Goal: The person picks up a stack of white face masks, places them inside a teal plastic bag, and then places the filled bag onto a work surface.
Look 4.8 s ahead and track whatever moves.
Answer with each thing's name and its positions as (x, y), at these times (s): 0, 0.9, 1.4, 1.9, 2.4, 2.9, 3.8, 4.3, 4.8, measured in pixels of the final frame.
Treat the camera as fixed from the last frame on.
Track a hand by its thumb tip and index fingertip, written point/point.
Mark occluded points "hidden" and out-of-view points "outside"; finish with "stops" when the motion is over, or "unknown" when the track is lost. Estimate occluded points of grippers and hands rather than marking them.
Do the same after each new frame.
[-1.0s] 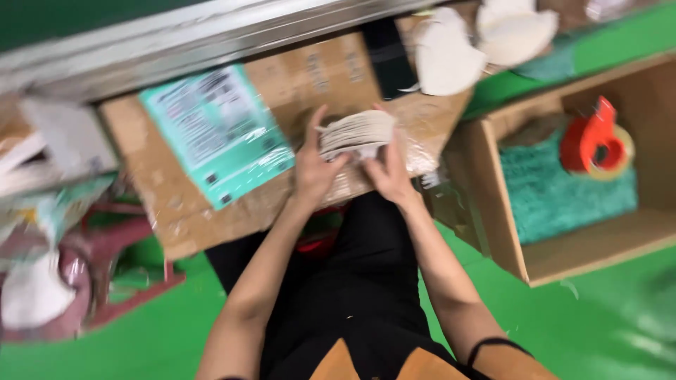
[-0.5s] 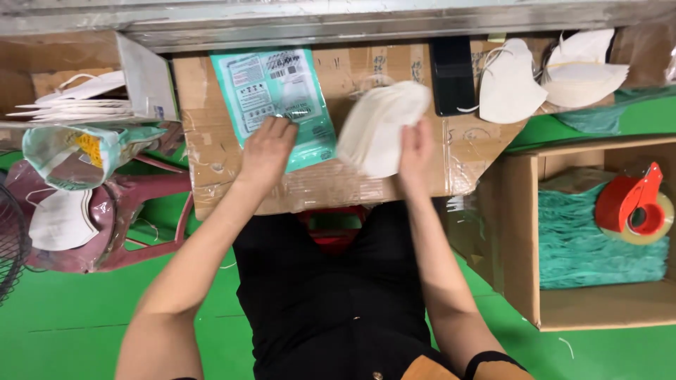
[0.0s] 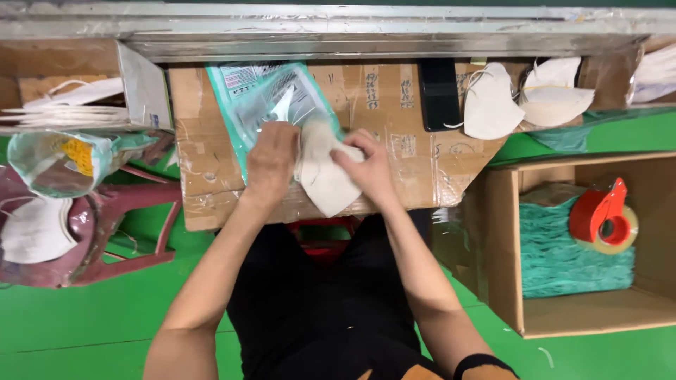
stack of white face masks: (327, 169) (340, 116) (352, 157) (366, 206) (364, 213) hidden hidden hidden hidden
teal plastic bag: (283, 114) (334, 107) (356, 173) (358, 194) (349, 199) outside stops
left hand: (296, 145)/(297, 133) (352, 168)/(347, 149) (354, 176)/(354, 158) (323, 174)/(322, 163) (341, 189)/(342, 181) (350, 165)/(356, 147) (515, 66)/outside (502, 63)/outside (494, 60)/outside
right hand: (333, 153)/(335, 150) (359, 157)/(352, 146) (363, 184)/(374, 162) (417, 155)/(416, 151) (373, 184)/(377, 186) outside unknown

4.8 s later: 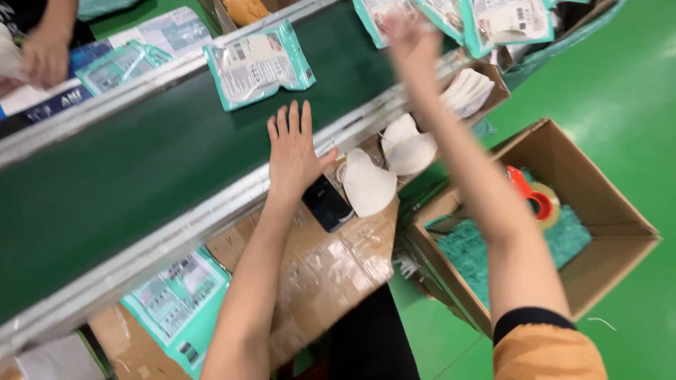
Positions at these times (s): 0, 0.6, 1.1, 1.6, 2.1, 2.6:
left hand: (335, 150)/(303, 102) outside outside (134, 335)/(97, 332) (134, 328)/(101, 321) (137, 340)/(84, 336)
right hand: (394, 20)/(394, 17) (303, 296)/(298, 289) (293, 299)/(285, 295) (216, 297)/(205, 271) (202, 320)/(189, 291) (215, 283)/(216, 250)

